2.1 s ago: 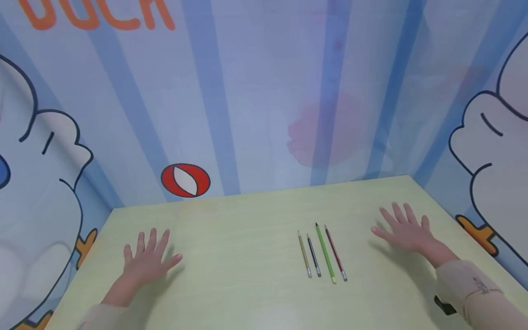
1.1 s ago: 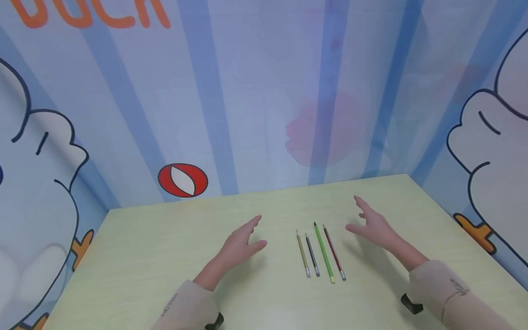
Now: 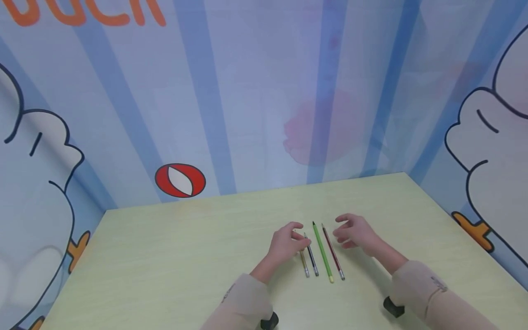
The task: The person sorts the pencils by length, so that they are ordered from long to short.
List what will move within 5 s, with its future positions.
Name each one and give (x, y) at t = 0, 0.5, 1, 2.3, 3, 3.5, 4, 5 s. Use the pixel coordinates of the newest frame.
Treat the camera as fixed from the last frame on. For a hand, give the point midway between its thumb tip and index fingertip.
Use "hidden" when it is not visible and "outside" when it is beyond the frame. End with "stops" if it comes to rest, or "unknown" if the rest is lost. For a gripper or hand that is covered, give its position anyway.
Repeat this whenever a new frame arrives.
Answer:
green pencil: (323, 252) (323, 252) (323, 252) (323, 252) (323, 248) (318, 234) (314, 237) (282, 245)
dark red pencil: (332, 251) (332, 251) (333, 251) (334, 251) (336, 250) (331, 234) (321, 237) (309, 252)
left hand: (303, 228) (316, 231) (320, 234) (318, 239) (319, 237) (313, 225) (311, 228) (281, 235)
right hand: (329, 221) (327, 229) (325, 234) (324, 237) (325, 235) (324, 223) (316, 227) (303, 240)

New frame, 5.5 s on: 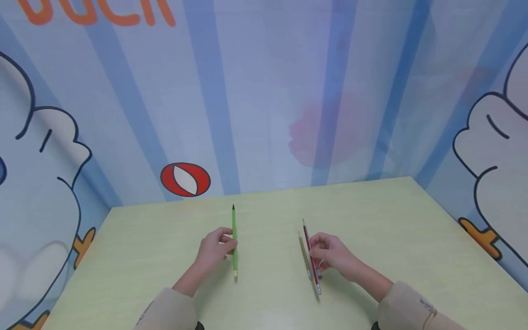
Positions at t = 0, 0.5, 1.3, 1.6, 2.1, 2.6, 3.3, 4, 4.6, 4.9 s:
green pencil: (234, 241) (201, 245) (194, 256) stops
dark red pencil: (312, 257) (309, 257) (308, 259) (304, 256) (275, 249) (244, 240) (217, 243) (213, 251) (212, 256) (206, 260)
left hand: (238, 231) (206, 236) (200, 245) stops
right hand: (305, 244) (302, 246) (301, 247) (297, 244) (270, 237) (242, 229) (219, 231) (214, 238) stops

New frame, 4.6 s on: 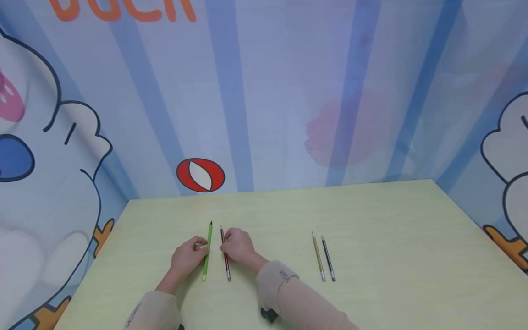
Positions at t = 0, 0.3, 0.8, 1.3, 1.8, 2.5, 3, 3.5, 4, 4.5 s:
left hand: (211, 239) (211, 239) (211, 239) (211, 239) (211, 239) (211, 239) (210, 239) (222, 228) (256, 224) (287, 227)
right hand: (227, 237) (227, 238) (219, 247) (218, 253) (216, 249) (217, 247) (236, 234) (267, 226) (294, 218) (312, 219)

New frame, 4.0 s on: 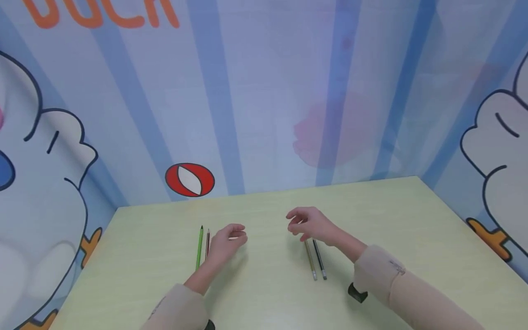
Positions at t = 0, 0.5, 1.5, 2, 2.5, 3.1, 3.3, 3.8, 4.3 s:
left hand: (247, 226) (277, 228) (304, 240) (306, 245) (306, 246) (304, 246) (305, 246) (306, 245) (303, 240)
right hand: (285, 219) (302, 219) (311, 237) (310, 240) (310, 241) (311, 241) (311, 241) (312, 240) (311, 234)

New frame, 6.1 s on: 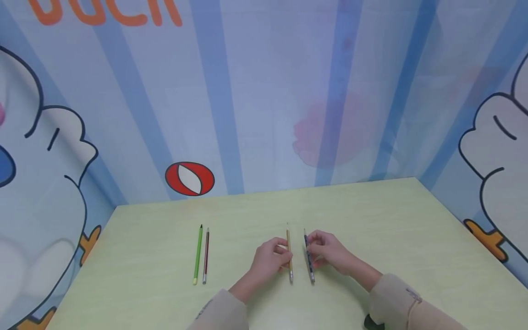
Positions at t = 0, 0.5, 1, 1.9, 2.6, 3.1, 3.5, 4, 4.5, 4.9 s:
yellow pencil: (290, 251) (261, 237) (236, 238) (220, 250) (219, 254) (218, 255) (215, 256) stops
dark blue pencil: (309, 254) (310, 255) (311, 256) (312, 256) (312, 256) (313, 256) (311, 256) (300, 252) (275, 242) (259, 240)
left hand: (288, 242) (262, 229) (239, 230) (224, 242) (223, 245) (225, 245) (222, 247) stops
right hand: (302, 241) (303, 241) (304, 240) (305, 240) (305, 241) (305, 241) (304, 241) (295, 237) (270, 228) (256, 228)

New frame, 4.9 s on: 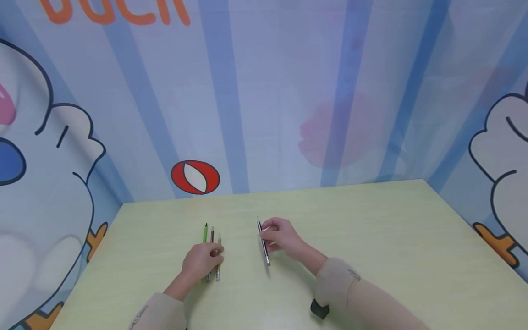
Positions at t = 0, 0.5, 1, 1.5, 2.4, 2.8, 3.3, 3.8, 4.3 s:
dark blue pencil: (263, 240) (244, 247) (236, 252) (239, 255) (237, 258) (232, 259) stops
right hand: (260, 227) (243, 233) (236, 236) (237, 239) (237, 246) (233, 245) (231, 243) (231, 244) (236, 247)

